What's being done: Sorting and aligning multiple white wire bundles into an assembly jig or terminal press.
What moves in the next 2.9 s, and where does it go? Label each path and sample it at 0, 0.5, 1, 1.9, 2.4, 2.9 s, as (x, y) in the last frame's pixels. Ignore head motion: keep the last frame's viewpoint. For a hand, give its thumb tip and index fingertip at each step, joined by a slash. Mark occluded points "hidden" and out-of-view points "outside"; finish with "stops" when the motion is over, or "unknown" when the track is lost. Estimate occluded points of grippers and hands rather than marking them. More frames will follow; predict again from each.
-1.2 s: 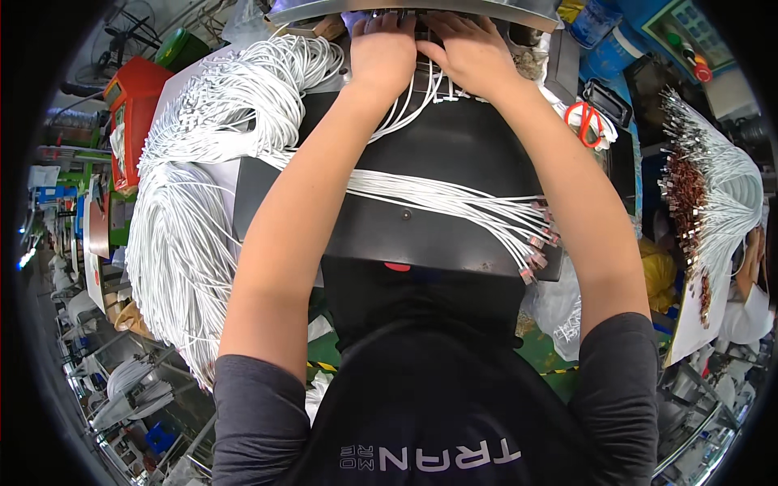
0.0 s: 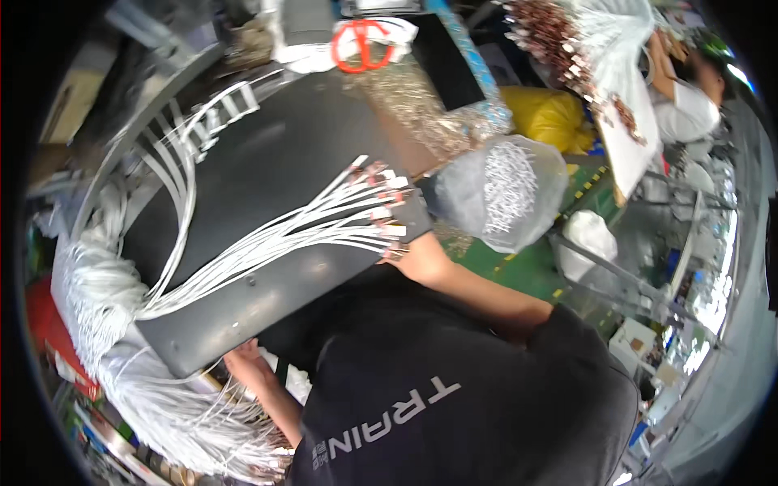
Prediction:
white plastic molding runner: (219, 118) (219, 118) (541, 107) hidden hidden hidden
small bunch of white cables with connectors: (280, 231) (280, 231) (280, 231) (236, 211) (257, 196) (259, 258)
left hand: (224, 342)/(226, 330) (326, 327)/(328, 323) (184, 290)/(180, 272) (197, 239)/(200, 238) (244, 245)/(245, 248) (257, 173)/(277, 167)
right hand: (374, 256)/(372, 222) (323, 312)/(307, 298) (546, 103)/(544, 86) (270, 201)/(251, 181) (325, 125)/(319, 116) (268, 166)/(258, 146)

